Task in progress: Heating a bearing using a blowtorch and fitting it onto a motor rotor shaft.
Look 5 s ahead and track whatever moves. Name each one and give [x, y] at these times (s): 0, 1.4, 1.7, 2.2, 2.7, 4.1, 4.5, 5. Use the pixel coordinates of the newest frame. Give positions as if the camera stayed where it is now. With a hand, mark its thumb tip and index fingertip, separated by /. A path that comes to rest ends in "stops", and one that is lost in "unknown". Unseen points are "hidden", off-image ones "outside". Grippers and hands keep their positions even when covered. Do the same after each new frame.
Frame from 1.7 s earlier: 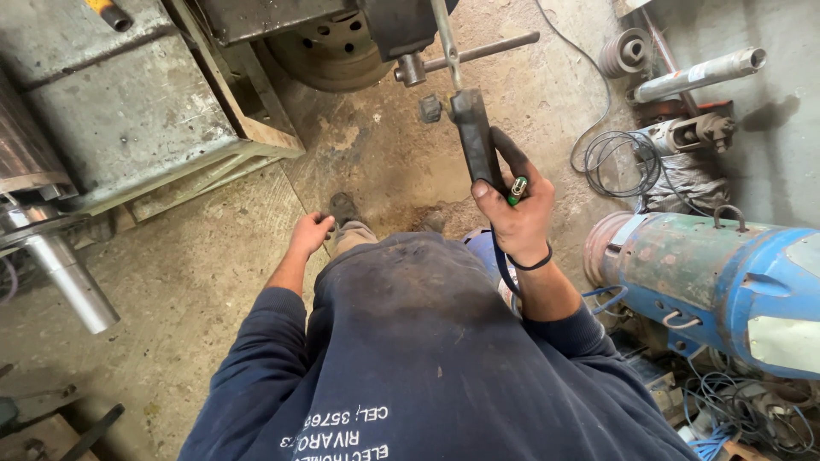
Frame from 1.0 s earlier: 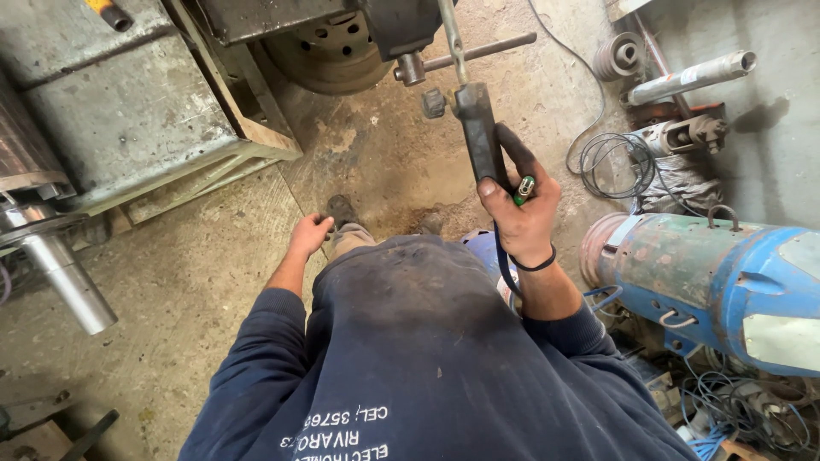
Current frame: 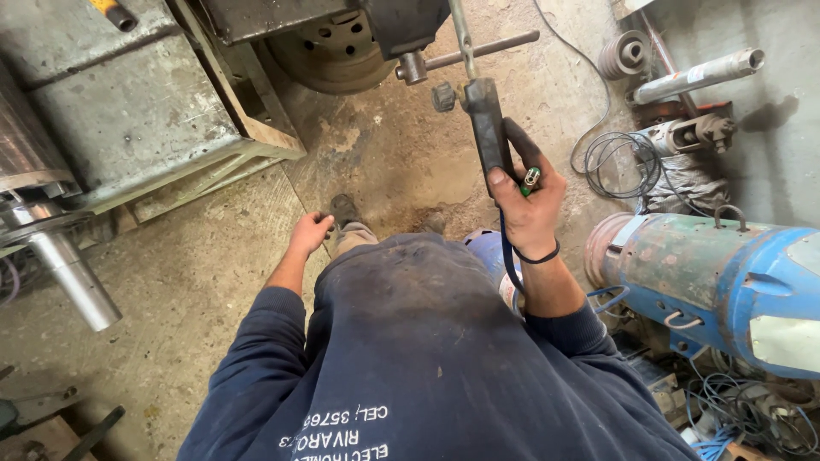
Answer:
gas blowtorch with black handle: [483, 108] [485, 151] [525, 173] [518, 177] [477, 163] [478, 110] [486, 106] [491, 102]
green lighter: [529, 182] [505, 224] [625, 184] [588, 134] [501, 239] [516, 197] [523, 195] [529, 192]
left hand: [332, 216]/[331, 219] [486, 156]/[504, 154] [528, 181]/[529, 189] [520, 184]/[518, 200] [481, 172]/[473, 185] [477, 117]/[478, 147] [489, 114]/[490, 138] [492, 110]/[493, 139]
right hand: [494, 170]/[510, 126] [486, 208]/[507, 175] [652, 169]/[626, 164] [628, 114]/[588, 124] [472, 243]/[503, 178] [486, 195]/[507, 131] [493, 194]/[515, 131] [497, 188]/[519, 133]

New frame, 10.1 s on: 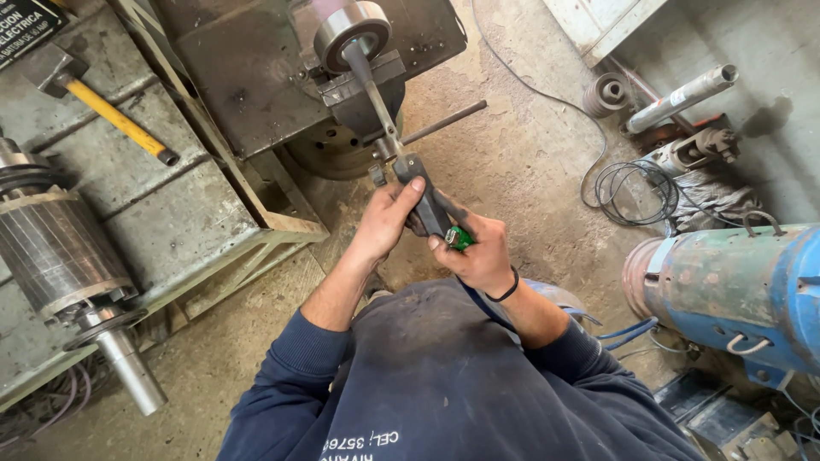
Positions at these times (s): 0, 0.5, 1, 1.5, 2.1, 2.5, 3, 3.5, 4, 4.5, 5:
gas blowtorch with black handle: [411, 174] [414, 170] [412, 168] [408, 174] [407, 167] [410, 162] [412, 163] [417, 158] [427, 152] [429, 154] [420, 155]
green lighter: [457, 238] [461, 234] [459, 231] [454, 236] [456, 234] [460, 228] [461, 222] [471, 217] stops
left hand: [419, 182]/[435, 200] [421, 178]/[432, 195] [418, 176]/[432, 196] [414, 180]/[429, 200] [412, 179]/[424, 200] [416, 173]/[427, 196] [416, 173]/[427, 194] [422, 169]/[433, 190] [432, 166]/[440, 187] [432, 166]/[440, 185] [422, 168]/[435, 190]
right hand: [434, 240]/[436, 194] [437, 234]/[442, 188] [436, 231]/[440, 192] [431, 235]/[435, 195] [430, 232]/[434, 192] [435, 226]/[438, 188] [439, 222]/[440, 183] [448, 217]/[449, 176] [457, 214]/[459, 174] stops

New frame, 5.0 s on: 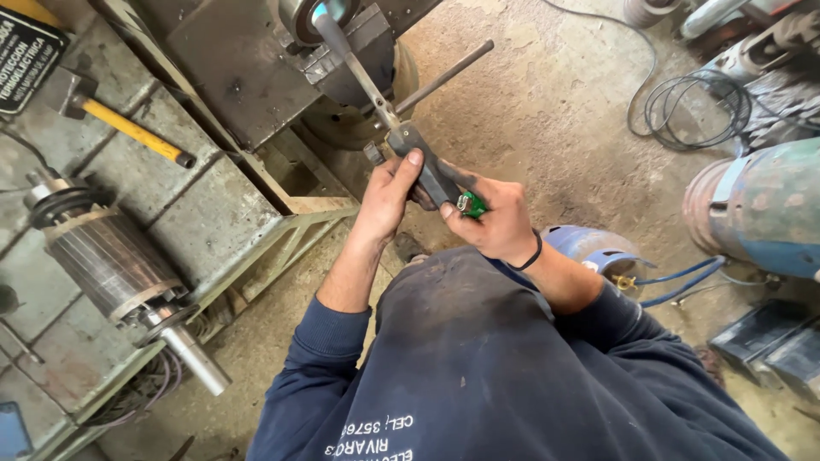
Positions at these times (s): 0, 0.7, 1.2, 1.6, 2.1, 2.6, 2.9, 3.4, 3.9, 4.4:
gas blowtorch with black handle: [407, 142] [420, 134] [422, 131] [420, 136] [418, 137] [426, 130] [422, 130] [418, 136] [418, 135] [424, 132]
green lighter: [470, 205] [486, 199] [487, 193] [483, 197] [488, 200] [493, 193] [489, 191] [485, 193] [490, 194] [494, 192]
left hand: [414, 154]/[433, 173] [428, 145]/[443, 165] [430, 141]/[445, 164] [425, 146]/[444, 172] [429, 149]/[447, 171] [434, 141]/[451, 163] [430, 142]/[448, 162] [427, 145]/[444, 169] [428, 147]/[445, 169] [434, 144]/[450, 166]
right hand: [446, 206]/[443, 164] [461, 199]/[458, 156] [462, 193]/[461, 151] [461, 197]/[458, 155] [463, 200]/[460, 159] [467, 191]/[463, 152] [464, 190]/[460, 151] [462, 194]/[456, 152] [465, 194]/[459, 154] [469, 191]/[464, 152]

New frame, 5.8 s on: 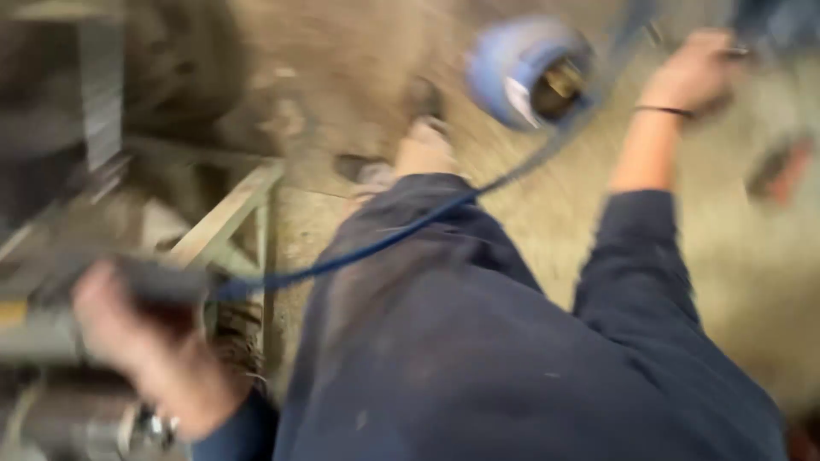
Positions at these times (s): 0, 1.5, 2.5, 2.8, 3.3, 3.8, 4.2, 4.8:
gas blowtorch with black handle: [109, 279] [383, 95] outside stops
steel vise handle bar: [141, 65] [141, 65] [141, 65] [90, 82] outside hidden hidden hidden
left hand: [135, 238]/[145, 222] [386, 132]/[368, 117] [109, 275]/[60, 226] outside outside outside outside/[201, 414] outside/[182, 435]
right hand: [728, 33]/[717, 51] [543, 324]/[547, 346] outside outside/[281, 13] [81, 119]/[109, 146] [174, 336]/[181, 292] outside/[211, 408] outside/[203, 402]

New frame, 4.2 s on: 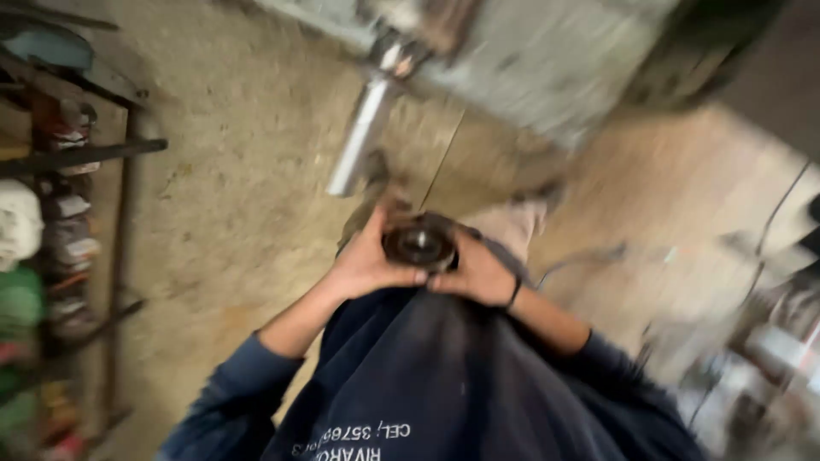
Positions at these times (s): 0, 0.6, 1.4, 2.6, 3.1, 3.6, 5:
steel ball bearing: [419, 243] [378, 201] [385, 175] [391, 121] [375, 107] [346, 79] [384, 52]
left hand: [420, 273]/[405, 198] [352, 219]/[337, 161] [354, 168]/[352, 114] [342, 104]/[332, 55] [318, 110]/[334, 92] [270, 80]/[303, 69] [315, 86]/[323, 52]
right hand: [427, 282]/[422, 210] [372, 220]/[379, 169] [376, 168]/[391, 127] [374, 149]/[378, 122] [344, 121]/[366, 112] [327, 96]/[327, 83] [374, 107]/[393, 78]

